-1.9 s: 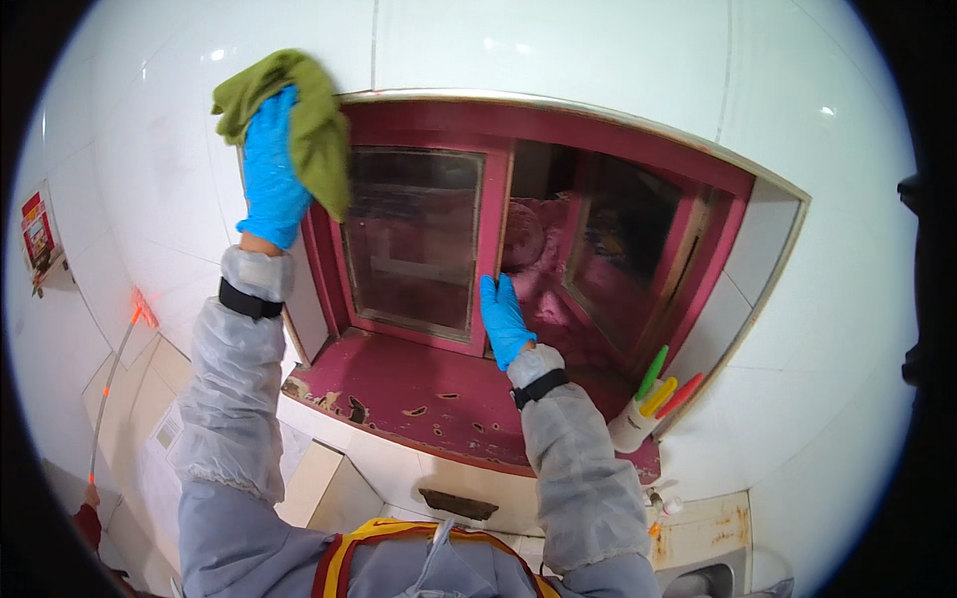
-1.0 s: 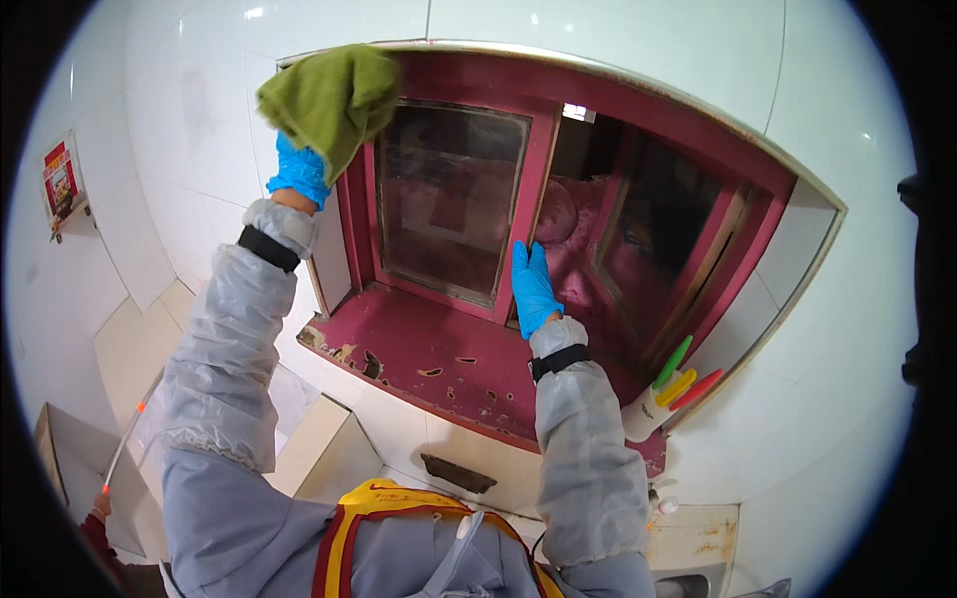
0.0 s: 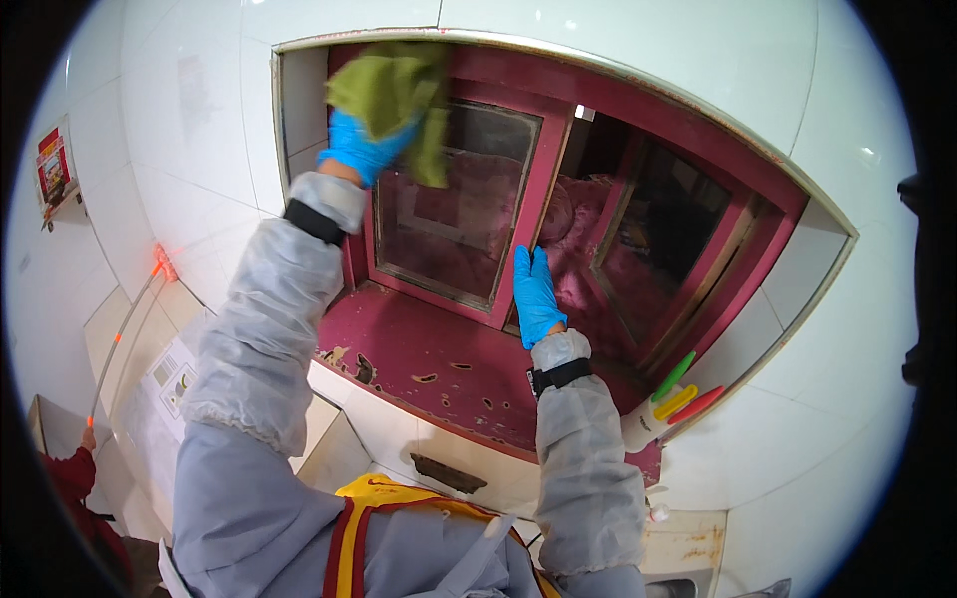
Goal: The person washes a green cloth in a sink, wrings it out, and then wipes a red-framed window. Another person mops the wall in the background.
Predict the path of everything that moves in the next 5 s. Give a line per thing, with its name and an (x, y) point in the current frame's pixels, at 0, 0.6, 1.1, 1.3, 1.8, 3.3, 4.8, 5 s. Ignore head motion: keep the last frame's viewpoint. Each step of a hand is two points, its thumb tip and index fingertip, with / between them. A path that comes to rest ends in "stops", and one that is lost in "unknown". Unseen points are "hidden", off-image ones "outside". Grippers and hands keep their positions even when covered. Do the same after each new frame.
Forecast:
green cloth: (395, 97) (588, 140) (426, 134) (471, 162) (400, 163) (499, 240) (431, 164) (420, 154)
left hand: (430, 94)/(427, 77) (573, 136)/(576, 116) (456, 136)/(446, 122) (498, 184)/(498, 167) (438, 172)/(436, 164) (423, 357)/(425, 301) (387, 347)/(386, 329) (386, 348)/(387, 333)
right hand: (521, 249)/(531, 245) (525, 266)/(529, 258) (523, 251)/(531, 246) (525, 253)/(539, 249) (525, 251)/(529, 243) (555, 197)/(541, 197) (462, 150)/(448, 136) (447, 131)/(432, 115)

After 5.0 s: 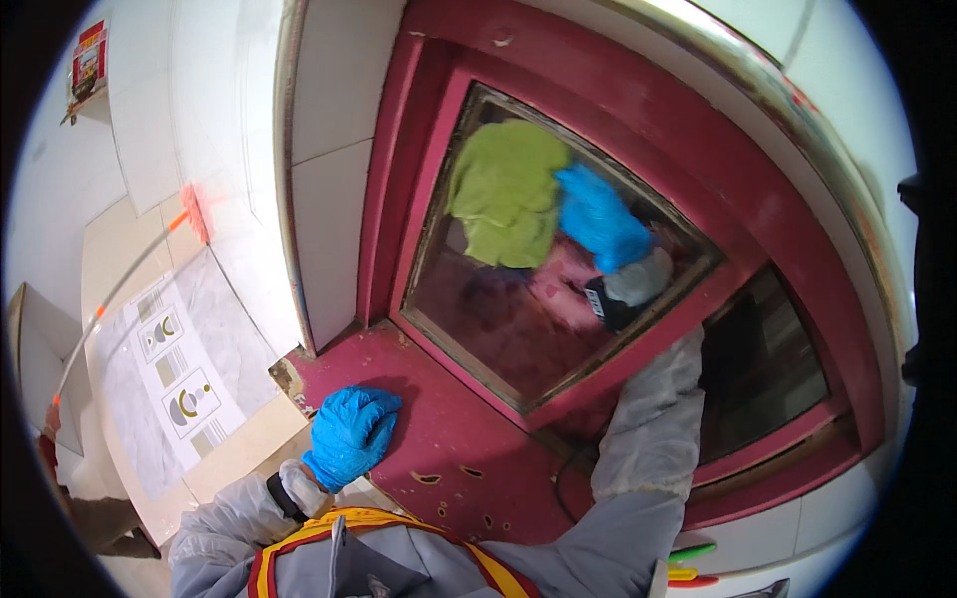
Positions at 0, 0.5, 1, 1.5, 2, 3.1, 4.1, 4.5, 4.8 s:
green cloth: (507, 191) (623, 271) (477, 293) (500, 329) (528, 287) (476, 332) (483, 241) (546, 230) (611, 281)
right hand: (556, 175)/(539, 138) (636, 251)/(615, 229) (517, 263)/(495, 242) (520, 310)/(499, 286) (552, 271)/(538, 252) (492, 300)/(471, 276) (494, 177)/(479, 150) (652, 196)/(634, 167) (685, 264)/(662, 246)

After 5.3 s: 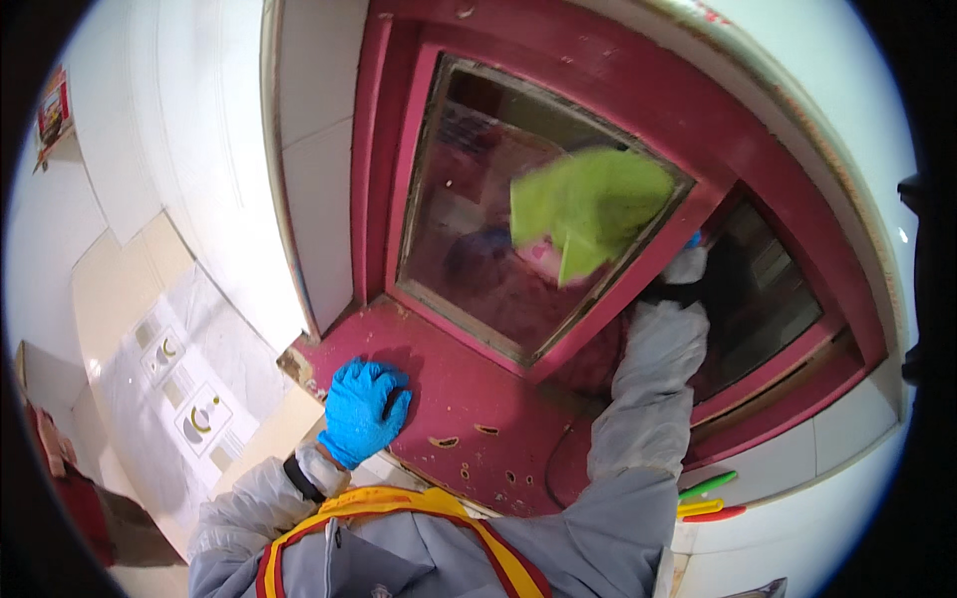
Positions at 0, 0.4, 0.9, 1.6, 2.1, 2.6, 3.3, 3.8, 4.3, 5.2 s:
green cloth: (589, 206) (470, 261) (534, 322) (542, 313) (634, 373) (447, 203) (553, 263) (537, 277) (543, 265) (499, 182)
left hand: (405, 398)/(403, 384) (403, 397)/(402, 381) (402, 396)/(402, 381) (405, 397)/(404, 382) (466, 451)/(476, 351) (466, 247)/(455, 182) (519, 295)/(583, 261) (518, 308)/(577, 263) (523, 310)/(578, 258) (498, 222)/(537, 153)
right hand: (598, 231)/(576, 217) (511, 244)/(483, 220) (543, 299)/(523, 296) (572, 283)/(552, 272) (662, 335)/(646, 304) (647, 273)/(661, 255) (631, 262)/(638, 239) stops

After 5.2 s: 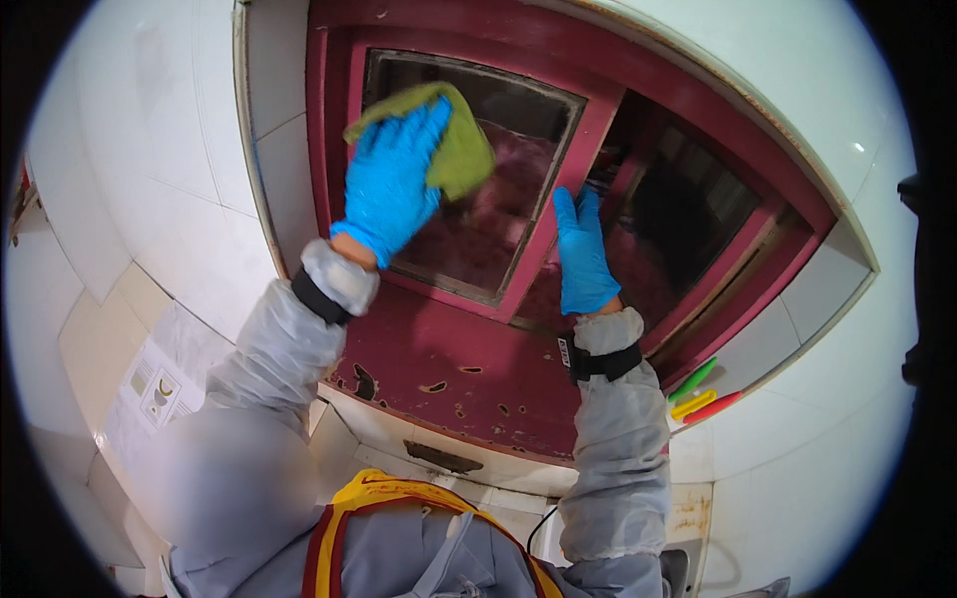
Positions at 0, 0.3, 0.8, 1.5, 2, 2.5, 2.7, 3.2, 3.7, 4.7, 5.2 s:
green cloth: (431, 141) (489, 119) (491, 197) (459, 155) (392, 183) (395, 263) (386, 209) (405, 221) (389, 190) (391, 111) (462, 244)
left hand: (437, 175)/(456, 110) (496, 160)/(524, 90) (489, 234)/(528, 193) (503, 204)/(498, 148) (409, 186)/(386, 163) (411, 230)/(389, 205) (444, 224)/(412, 174) (431, 204)/(392, 154) (426, 202)/(390, 151) (426, 107)/(389, 56) (487, 264)/(528, 238)
right hand: (563, 192)/(567, 175) (561, 192)/(562, 175) (560, 191)/(563, 172) (563, 194)/(567, 177) (570, 195)/(582, 182) (572, 217)/(591, 180) (577, 206)/(589, 190) (569, 194)/(585, 178) (568, 194)/(580, 177) (564, 198)/(580, 184) (567, 193)/(560, 178)

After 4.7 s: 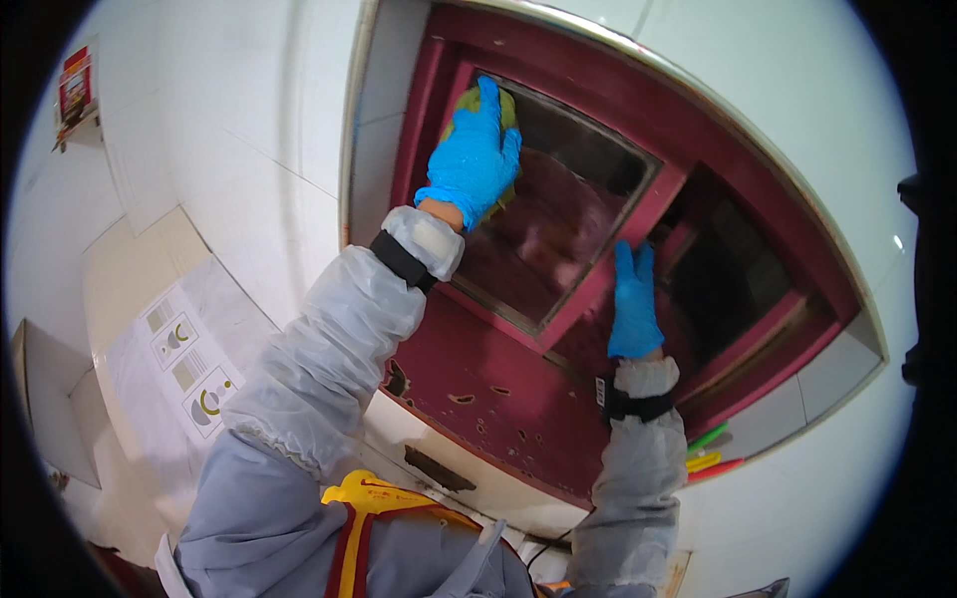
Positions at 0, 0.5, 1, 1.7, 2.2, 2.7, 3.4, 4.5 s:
green cloth: (484, 132) (520, 271) (419, 260) (474, 183) (476, 244) (488, 243) (480, 251) (526, 276)
left hand: (518, 136)/(493, 80) (539, 294)/(582, 278) (439, 279)/(442, 254) (485, 215)/(511, 191) (479, 253)/(496, 233) (495, 250)/(494, 200) (500, 251)/(481, 195) (544, 299)/(546, 237)

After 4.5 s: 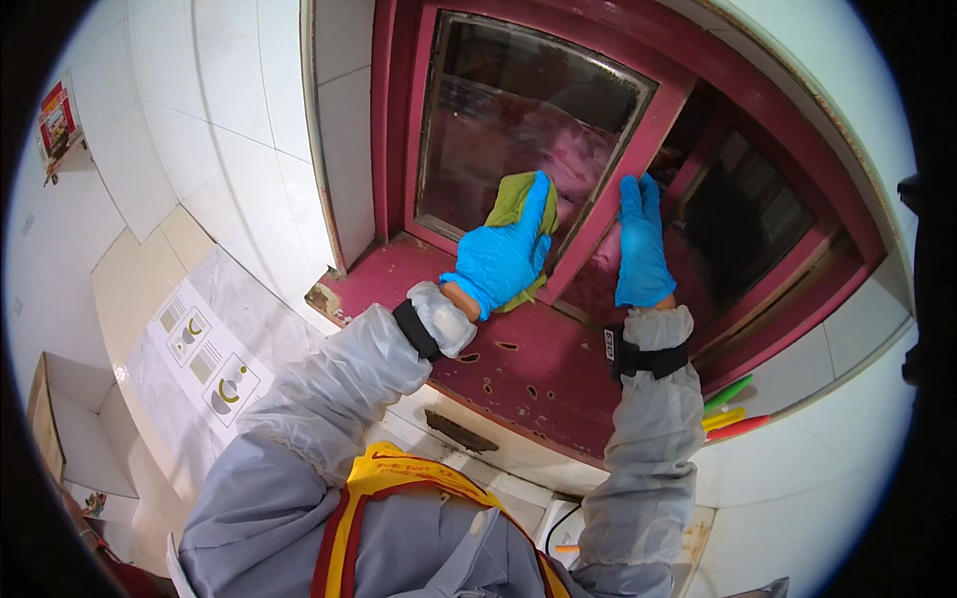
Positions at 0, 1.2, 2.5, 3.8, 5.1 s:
green cloth: (522, 221) (558, 182) (565, 153) (536, 127) (549, 164)
left hand: (544, 245)/(539, 178) (563, 204)/(611, 158) (586, 186)/(617, 143) (551, 167)/(596, 124) (559, 193)/(602, 128)

